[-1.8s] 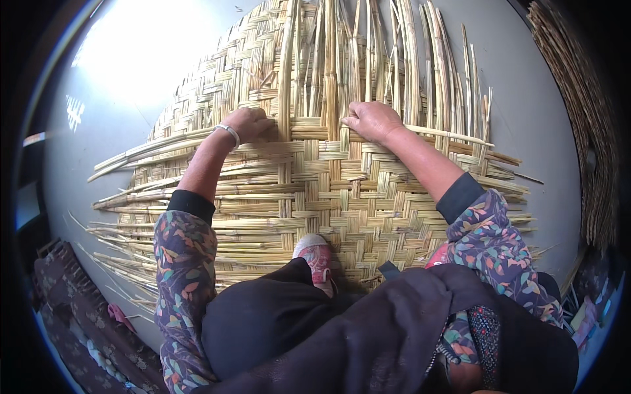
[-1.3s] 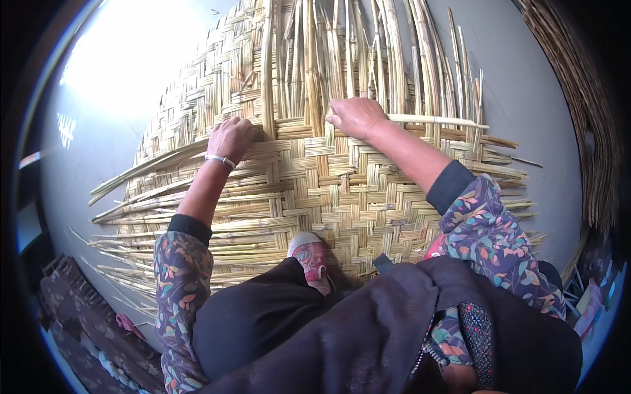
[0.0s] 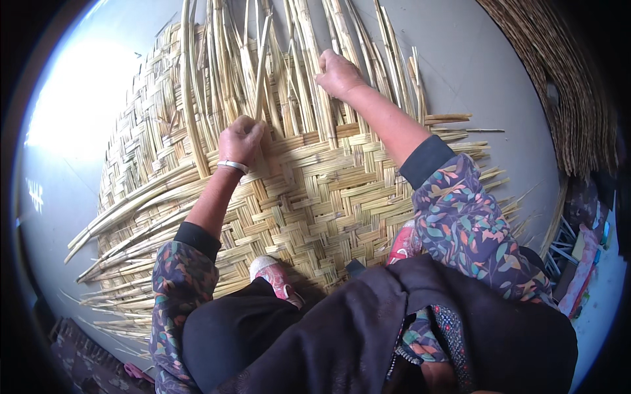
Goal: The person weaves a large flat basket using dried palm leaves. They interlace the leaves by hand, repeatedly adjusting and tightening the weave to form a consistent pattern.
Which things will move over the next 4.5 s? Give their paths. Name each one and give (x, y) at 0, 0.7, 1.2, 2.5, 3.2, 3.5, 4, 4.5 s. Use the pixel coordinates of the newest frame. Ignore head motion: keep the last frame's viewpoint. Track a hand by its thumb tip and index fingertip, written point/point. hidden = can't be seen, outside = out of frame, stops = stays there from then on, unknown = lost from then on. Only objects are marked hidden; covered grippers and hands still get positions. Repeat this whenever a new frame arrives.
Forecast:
pale flat reed strip: (260, 79) (263, 76) (269, 72) (339, 109) (349, 120) (367, 115) hidden hidden
short tan reed strip: hidden hidden hidden hidden hidden hidden (350, 99) (311, 93)
left hand: (262, 123)/(255, 126) (263, 124)/(253, 126) (267, 125)/(260, 128) (267, 133)/(265, 131) (263, 148)/(272, 131) (311, 122)/(319, 110) (341, 116)/(328, 118) (322, 106)/(316, 114)
right hand: (317, 76)/(323, 68) (322, 86)/(330, 78) (322, 67)/(317, 57) (340, 109)/(338, 105) (360, 134)/(355, 118) (410, 152)/(399, 144) (357, 96)/(348, 97) (342, 86)/(340, 85)

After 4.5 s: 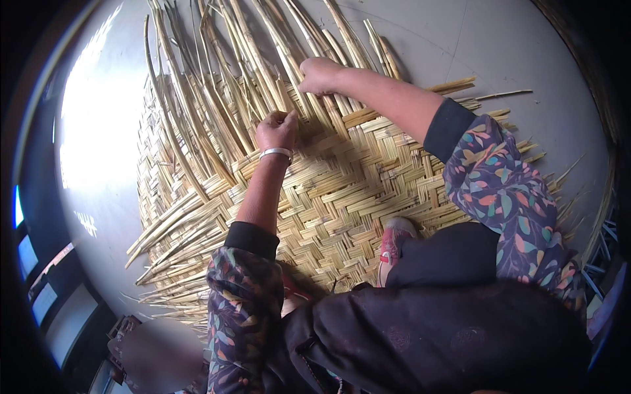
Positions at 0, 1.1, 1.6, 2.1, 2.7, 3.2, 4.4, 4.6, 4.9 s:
short tan reed strip: (280, 103) (320, 94) (333, 110) (331, 114) (301, 132) (343, 109) stops
left hand: (294, 112)/(293, 120) (300, 118)/(297, 114) (297, 128)/(302, 120) (292, 133)/(298, 123) (302, 147)/(290, 152) (300, 146)/(292, 149) (334, 138)/(324, 132) (348, 129)/(329, 130) (341, 130)/(324, 128)
right hand: (309, 86)/(311, 83) (315, 86)/(314, 85) (340, 109)/(341, 108) (343, 110)/(347, 110) (314, 140)/(319, 132) (297, 123)/(302, 115) (387, 133)/(386, 124) (387, 149)/(383, 141) (379, 173)/(377, 167)

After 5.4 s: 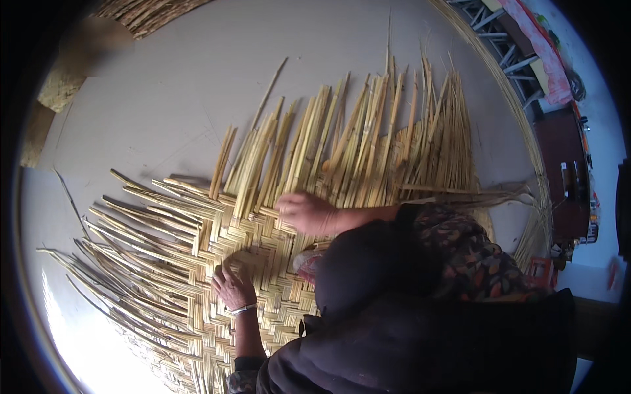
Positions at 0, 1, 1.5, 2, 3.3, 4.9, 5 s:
long split reed strip: (380, 128) (382, 127) (395, 97) (373, 83) (159, 301) (119, 183) (170, 153)
left hand: (239, 269)/(222, 261) (237, 284)/(223, 268) (238, 278)/(227, 267) (235, 271)/(228, 266) (246, 203)/(243, 201) (109, 347)/(94, 319) (129, 296)/(126, 277)
right hand: (291, 219)/(283, 216) (378, 128)/(381, 125) (390, 69)/(390, 70) (359, 49)/(362, 49) (257, 193)/(256, 190) (120, 230)/(102, 232) (145, 183)/(140, 206)

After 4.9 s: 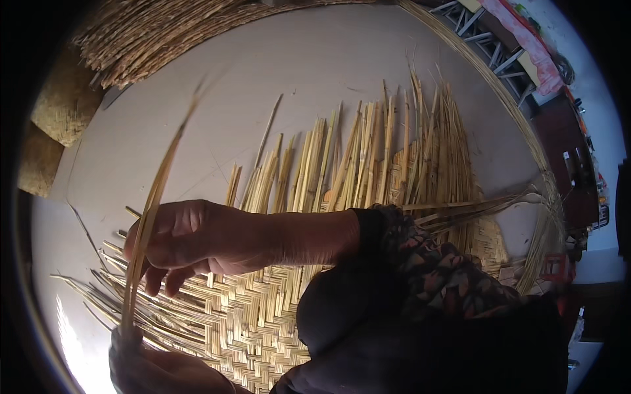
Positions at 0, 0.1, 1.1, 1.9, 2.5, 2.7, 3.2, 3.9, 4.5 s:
long split reed strip: (148, 217) (186, 194) (248, 217) (228, 231) (198, 232) (200, 232) (205, 248) (219, 251) (227, 255)
left hand: (131, 346)/(120, 324) (152, 309)/(150, 294) (265, 275)/(270, 278) (230, 300)/(230, 298) (179, 296)/(181, 299) (179, 300)/(185, 301) (198, 317)/(198, 309) (210, 325)/(209, 321) (212, 320)/(211, 316)
right hand: (152, 251)/(133, 254) (169, 217)/(164, 236) (254, 258)/(255, 258) (222, 256)/(224, 258) (193, 250)/(194, 251) (194, 251)/(196, 251) (197, 274)/(199, 273) (207, 288)/(209, 286) (215, 283)/(217, 282)

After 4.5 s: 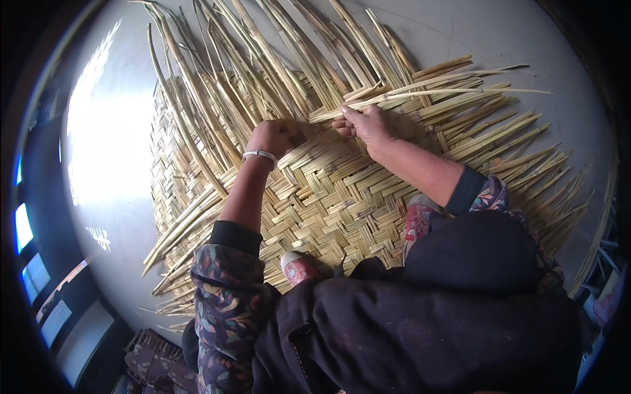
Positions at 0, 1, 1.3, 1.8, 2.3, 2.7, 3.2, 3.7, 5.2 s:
long split reed strip: (380, 99) (357, 69) (257, 65) (265, 52) (352, 39) (410, 72) (410, 79) (405, 73) (432, 68)
left hand: (289, 134)/(290, 130) (328, 108)/(323, 108) (314, 106)/(316, 113) (317, 105)/(317, 110) (327, 110)/(326, 111) (326, 110)/(327, 107) (325, 110)/(322, 106) (327, 133)/(324, 119) (369, 94)/(355, 94)
right hand: (341, 107)/(339, 109) (349, 92)/(342, 86) (323, 85)/(320, 67) (316, 88)/(314, 85) (328, 91)/(323, 85) (353, 94)/(349, 91) (360, 97)/(356, 94) (372, 88)/(370, 83) (406, 80)/(399, 75)

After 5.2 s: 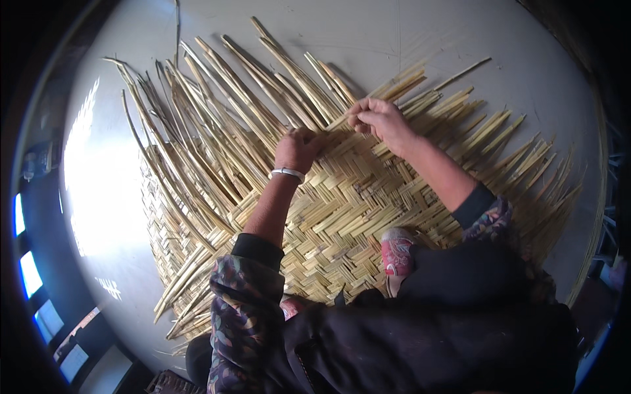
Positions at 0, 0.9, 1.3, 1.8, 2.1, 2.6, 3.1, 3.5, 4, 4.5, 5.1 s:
long split reed strip: (380, 98) (356, 112) stops
long reed strip with thin bent tip: hidden (189, 121) (170, 119) (110, 77) (87, 42) hidden hidden outside (313, 69) (331, 81) (356, 76)
left hand: (325, 139)/(314, 140) (202, 121)/(194, 123) (191, 114)/(189, 121) (103, 65)/(113, 63) unknown
right hand: (358, 116)/(350, 114) (334, 158)/(325, 153) (340, 162)/(329, 154) (336, 163)/(324, 154) (334, 160)/(324, 153) unknown

